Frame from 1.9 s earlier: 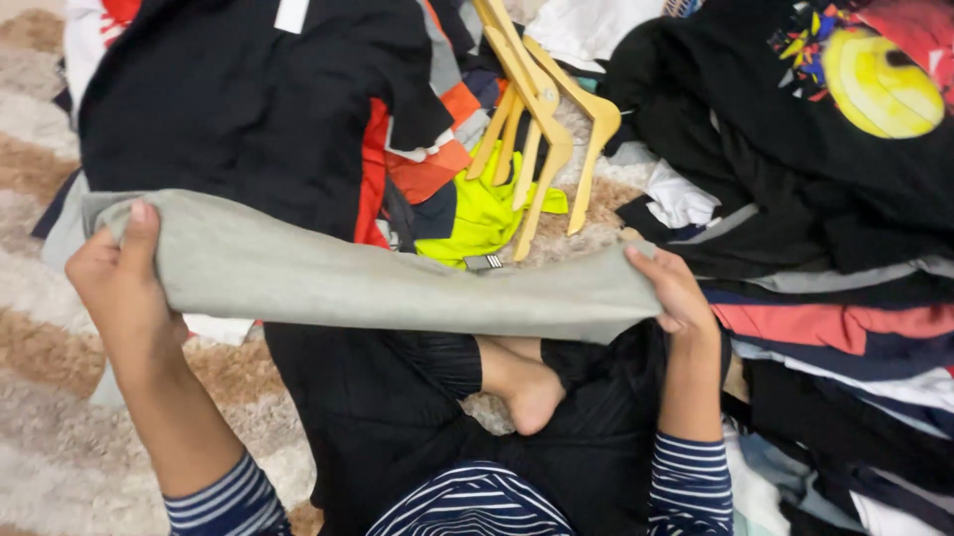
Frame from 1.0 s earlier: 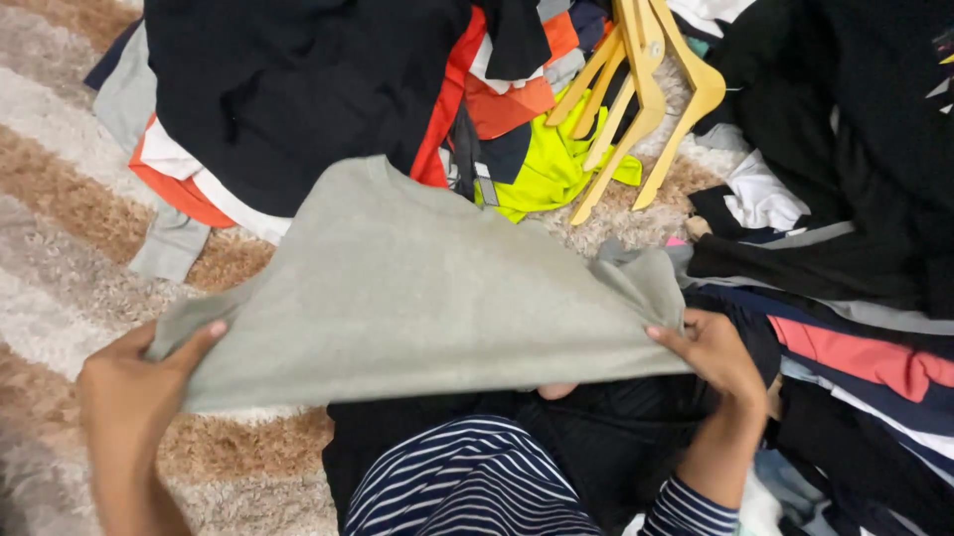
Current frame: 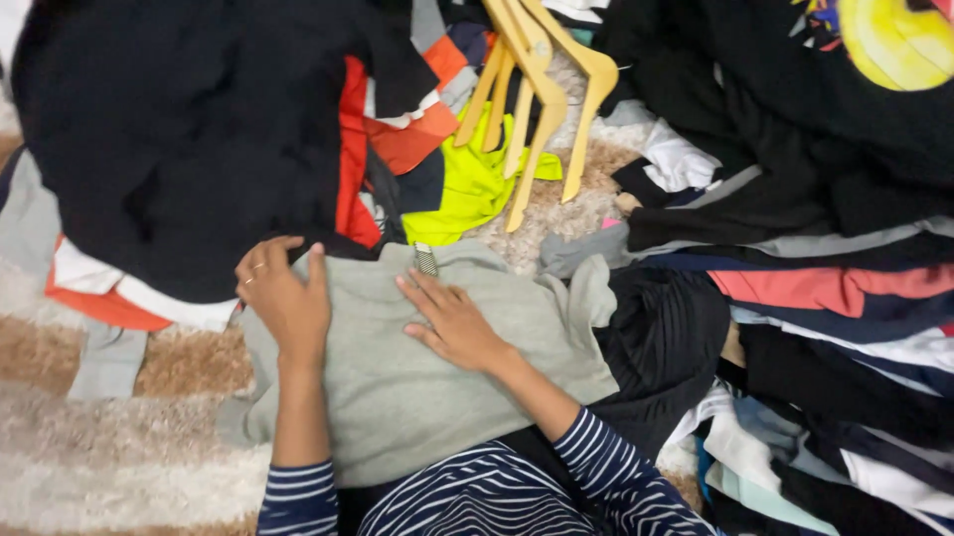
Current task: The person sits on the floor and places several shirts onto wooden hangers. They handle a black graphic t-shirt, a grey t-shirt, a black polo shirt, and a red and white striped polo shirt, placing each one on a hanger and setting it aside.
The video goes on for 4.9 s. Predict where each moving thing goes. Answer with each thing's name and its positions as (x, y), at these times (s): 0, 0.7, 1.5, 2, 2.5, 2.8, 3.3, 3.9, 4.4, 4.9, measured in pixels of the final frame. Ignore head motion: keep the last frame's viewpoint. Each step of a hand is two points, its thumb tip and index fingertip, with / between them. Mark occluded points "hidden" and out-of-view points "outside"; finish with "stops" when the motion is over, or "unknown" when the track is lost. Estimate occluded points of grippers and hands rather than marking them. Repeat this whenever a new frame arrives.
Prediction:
grey t-shirt: (425, 365) (495, 360) stops
wooden hanger: (550, 101) (550, 101) (548, 106) (561, 106) (553, 99) (549, 88) (576, 107) (621, 177) (604, 155) (533, 182)
left hand: (321, 248)/(303, 244) (514, 234)/(508, 216) (533, 242)/(519, 237) (543, 254)/(530, 241) (542, 257)/(529, 243) (542, 257)/(528, 243) (540, 268)/(532, 252) (511, 276)/(513, 262) (505, 235)/(506, 213) (392, 230)/(390, 217)
right hand: (406, 329)/(398, 280) (557, 236)/(553, 219) (527, 239)/(537, 208) (536, 238)/(551, 201) (532, 242)/(551, 197) (532, 240)/(551, 193) (544, 227)/(561, 191) (634, 190)/(657, 168) (607, 198)/(640, 163) (546, 228)/(562, 202)

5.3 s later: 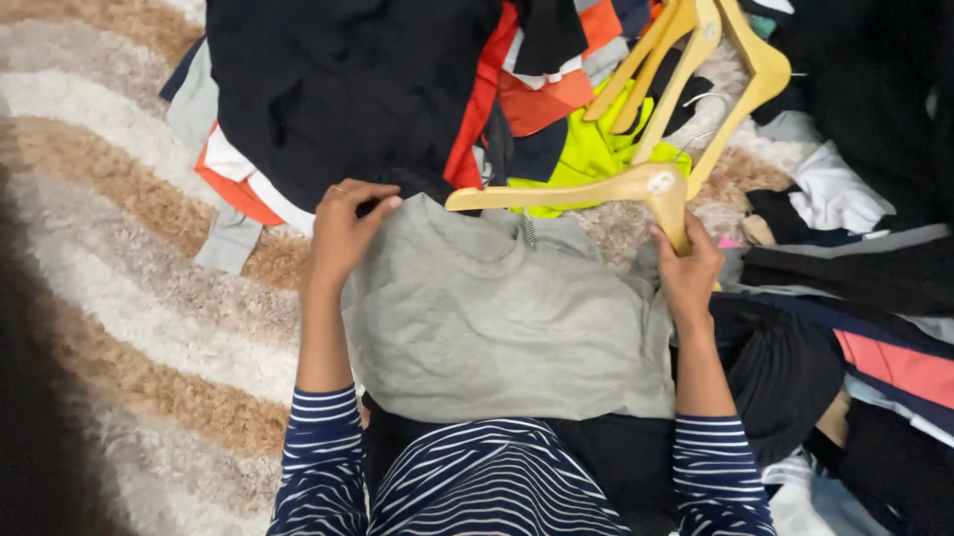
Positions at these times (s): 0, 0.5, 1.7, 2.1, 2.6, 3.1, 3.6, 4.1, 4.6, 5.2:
grey t-shirt: (499, 320) (482, 321) (452, 332) (468, 321) (482, 314) (482, 323) (489, 329) (508, 331) (508, 325) (524, 323)
wooden hanger: (656, 186) (627, 180) (452, 213) (401, 197) (397, 199) (393, 204) (409, 201) (477, 207) (554, 160) (537, 160)
left hand: (399, 203)/(397, 191) (407, 203)/(404, 204) (424, 192)/(423, 186) (385, 182)/(377, 189) (379, 185)/(372, 199) (382, 192)/(360, 201) (408, 197)/(375, 189) (472, 204)/(440, 187) (469, 221)/(440, 179) (462, 189)/(440, 171)
right hand: (648, 228)/(674, 206) (628, 224)/(654, 198) (462, 250)/(475, 217) (552, 262)/(539, 273) (524, 236)/(532, 237) (554, 268)/(544, 240) (577, 264)/(561, 229) (506, 246)/(516, 236) (594, 216)/(602, 217) (640, 275)/(649, 261)

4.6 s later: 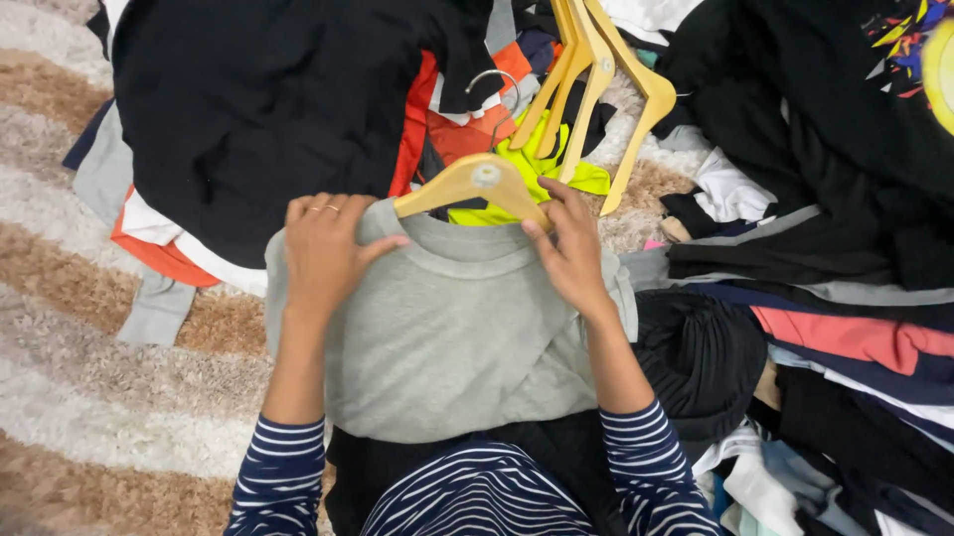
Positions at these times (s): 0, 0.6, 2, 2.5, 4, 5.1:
grey t-shirt: (455, 328) (454, 323) (667, 245) (654, 259) (841, 90) (838, 95)
wooden hanger: (480, 176) (470, 178) outside outside outside outside
left hand: (409, 242)/(374, 206) (397, 212)/(374, 198) (565, 271)/(571, 239) (551, 251)/(541, 234) (792, 279)/(831, 261) (450, 150)/(460, 136)
right hand: (524, 221)/(532, 222) (575, 270)/(582, 256) (915, 339)/(926, 335) (937, 353)/(950, 342) outside (621, 196)/(616, 186)

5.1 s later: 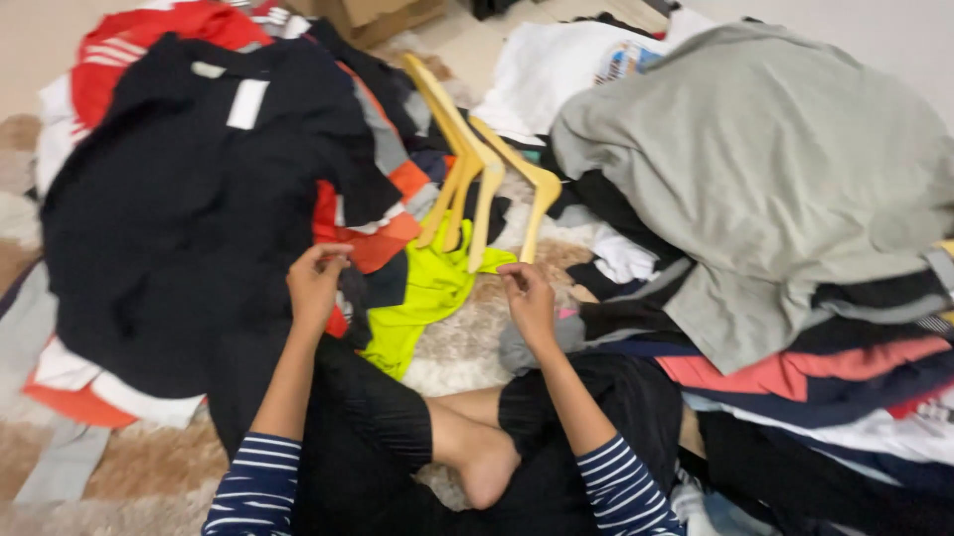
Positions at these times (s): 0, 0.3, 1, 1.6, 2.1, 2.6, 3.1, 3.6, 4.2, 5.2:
black polo shirt: (194, 216) (194, 216) (194, 216) (212, 215) (273, 234) (309, 253) (354, 285) (379, 365) (305, 416) (338, 496)
left hand: (343, 261)/(350, 248) (217, 290)/(225, 274) (202, 327)/(201, 313) (205, 313)/(200, 296) (213, 314)/(191, 273) (216, 283)/(213, 290) (165, 280)/(223, 279) (152, 351)/(193, 355) (85, 503)/(54, 460) (250, 473)/(274, 451)
right hand: (507, 280)/(500, 272) (413, 285)/(404, 274) (272, 265)/(299, 233) (262, 243)/(271, 241) (327, 241)/(305, 239) (399, 257)/(389, 265) (471, 265)/(474, 269) (512, 293)/(506, 304) (516, 425)/(513, 420) (317, 489)/(302, 460)

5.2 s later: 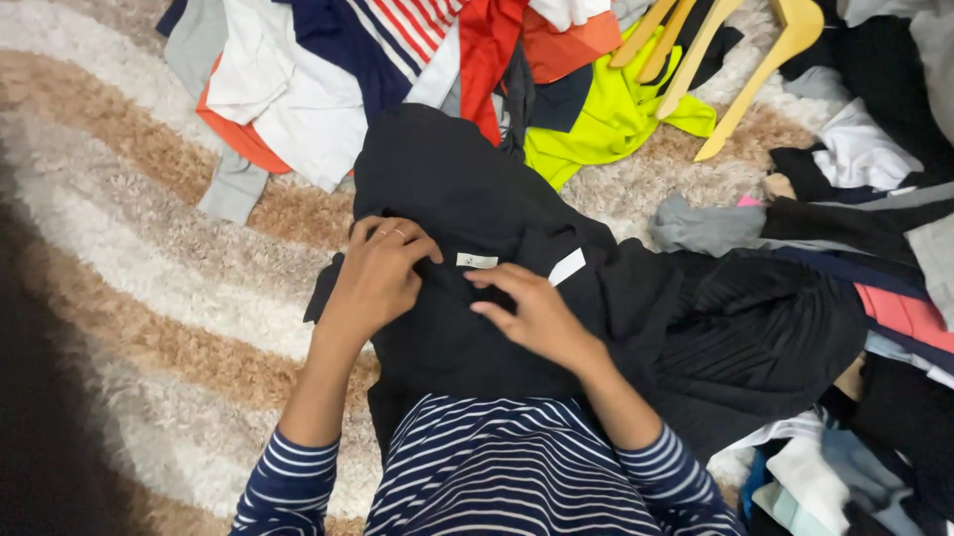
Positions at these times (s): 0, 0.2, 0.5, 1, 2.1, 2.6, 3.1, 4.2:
black polo shirt: (477, 320) (480, 327) (482, 332) (491, 332) (503, 330) (517, 328) stops
wooden hanger: (799, 21) (799, 21) (799, 21) (799, 21) (799, 21) (799, 21) (799, 21) (797, 45)
left hand: (410, 272)/(434, 260) (391, 270)/(409, 265) (386, 266)/(393, 282) (417, 219)/(413, 223) (506, 268)/(503, 248) (574, 205)/(584, 189) (676, 177)/(690, 161) (687, 160)/(675, 148)
right hand: (474, 311)/(466, 280) (440, 318)/(442, 282) (428, 318)/(429, 306) (553, 250)/(540, 243) (550, 240)/(563, 228) (619, 218)/(617, 198) (724, 176)/(732, 161) (754, 148)/(741, 154)

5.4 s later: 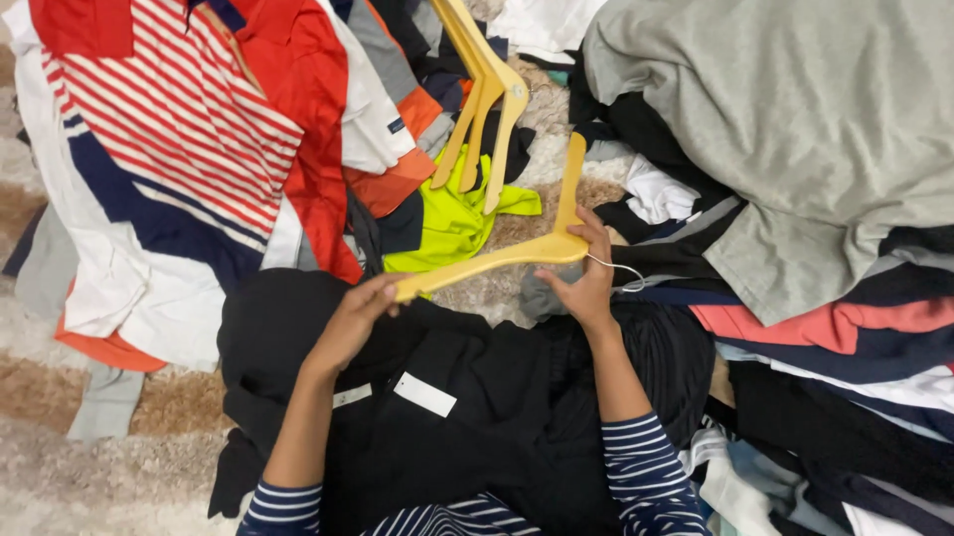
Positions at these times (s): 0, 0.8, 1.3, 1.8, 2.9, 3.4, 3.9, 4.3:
black polo shirt: (440, 424) (440, 424) (440, 424) (435, 417) (403, 422) (415, 414) (414, 415) (410, 420)
wooden hanger: (560, 246) (523, 234) (511, 230) (433, 255) (289, 346) (246, 338) (227, 338) (228, 350)
left hand: (393, 287)/(414, 276) (305, 278)/(321, 273) (223, 340)/(223, 344) (238, 379)/(238, 374) (259, 333)/(243, 314) (244, 336)/(238, 350) (218, 335)/(224, 363) (228, 347)/(217, 366)
right hand: (531, 269)/(567, 230) (521, 260)/(535, 250) (516, 266)/(526, 252) (449, 293)/(461, 274) (341, 377)/(346, 356) (400, 306)/(402, 262) (418, 359)/(409, 350) (456, 331)/(447, 321)

